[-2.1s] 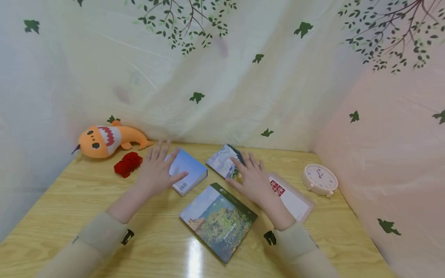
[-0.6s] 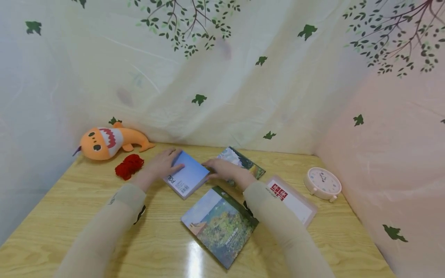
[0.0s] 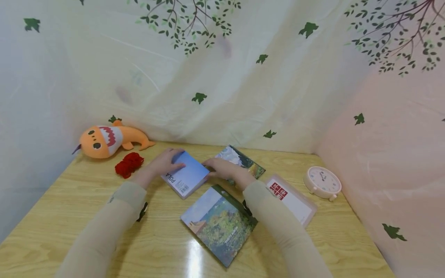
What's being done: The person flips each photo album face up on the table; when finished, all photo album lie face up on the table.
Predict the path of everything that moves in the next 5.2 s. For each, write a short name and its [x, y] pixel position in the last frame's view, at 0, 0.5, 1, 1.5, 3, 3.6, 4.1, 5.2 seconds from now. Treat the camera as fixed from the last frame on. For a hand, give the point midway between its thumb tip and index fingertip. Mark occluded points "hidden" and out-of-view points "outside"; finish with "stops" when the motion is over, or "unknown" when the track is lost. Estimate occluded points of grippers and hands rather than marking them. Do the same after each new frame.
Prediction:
blue Polaroid photo album: [185, 173] [183, 171] [185, 168] [191, 163] [183, 163] [178, 170] [179, 174] [179, 175]
left hand: [185, 157] [184, 153] [182, 149] [183, 147] [175, 154] [170, 161] [169, 166] [175, 165]
right hand: [203, 171] [202, 165] [201, 161] [201, 161] [194, 165] [189, 176] [189, 180] [209, 171]

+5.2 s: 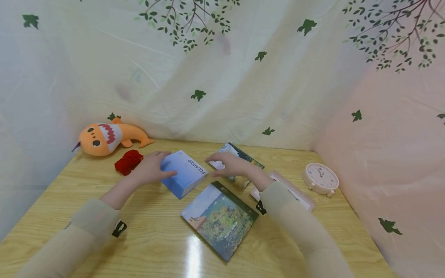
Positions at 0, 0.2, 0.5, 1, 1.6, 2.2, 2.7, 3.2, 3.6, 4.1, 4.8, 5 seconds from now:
dark green album with wheat field painting: [236, 164] [236, 164] [236, 164] [236, 164] [236, 164] [236, 164] [238, 163] [239, 161] [237, 161] [235, 160] [237, 156] [235, 155]
left hand: [174, 162] [182, 160] [197, 158] [218, 162] [224, 167] [222, 163] [221, 161] [220, 156] [220, 152] [221, 146] [220, 142] [219, 142]
right hand: [208, 168] [218, 165] [234, 160] [258, 161] [260, 165] [258, 165] [258, 162] [258, 158] [256, 156] [254, 156] [252, 158] [250, 159]

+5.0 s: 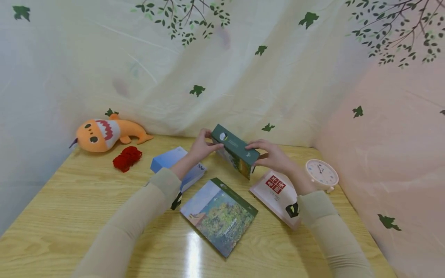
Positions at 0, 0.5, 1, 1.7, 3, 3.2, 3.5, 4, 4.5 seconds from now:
dark green album with wheat field painting: [235, 152] [231, 152] [229, 157] [231, 160] [234, 161] stops
left hand: [219, 138] [215, 142] [213, 148] [213, 152] [211, 163] [210, 166] [212, 174] [216, 190] [216, 191]
right hand: [250, 156] [245, 162] [242, 165] [242, 169] [244, 178] [247, 181] [250, 192] [249, 211] [249, 210]

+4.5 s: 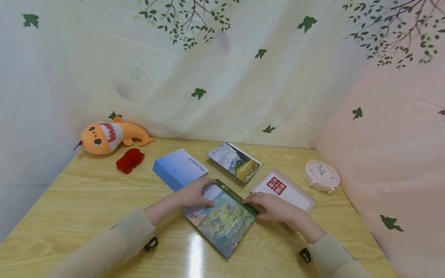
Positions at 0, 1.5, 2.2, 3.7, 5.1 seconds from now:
green album with garden painting: [220, 217] [226, 209] [238, 196] [227, 207] [223, 214]
left hand: [217, 191] [218, 182] [220, 174] [203, 185] [199, 201]
right hand: [250, 210] [252, 204] [256, 203] [236, 219] [235, 226]

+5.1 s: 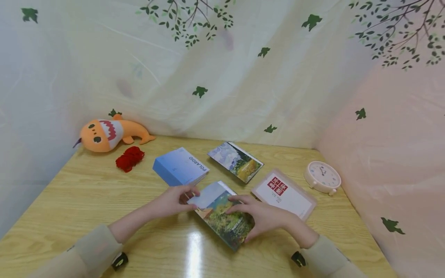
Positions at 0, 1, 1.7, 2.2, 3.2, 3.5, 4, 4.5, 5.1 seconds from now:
left hand: [200, 202] [204, 196] [242, 196] [257, 206] [253, 205] [252, 205] [252, 205] [253, 207] [256, 197]
right hand: [236, 227] [243, 217] [280, 186] [289, 187] [292, 185] [294, 183] [297, 183] [300, 179] [295, 177]

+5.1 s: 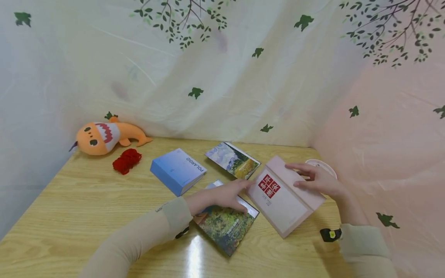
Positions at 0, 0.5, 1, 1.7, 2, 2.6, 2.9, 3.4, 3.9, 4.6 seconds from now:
pink album with red characters: [285, 196] [282, 196] [277, 197] [276, 197] [277, 197] [283, 189] [282, 185] [274, 194] stops
left hand: [253, 195] [257, 178] [260, 173] [258, 172] [259, 171] [262, 163] [261, 164] [254, 175] [248, 186] [246, 197]
right hand: [291, 175] [286, 176] [283, 182] [291, 197] [294, 200] [298, 192] [297, 192] [288, 200] [285, 209] [280, 214]

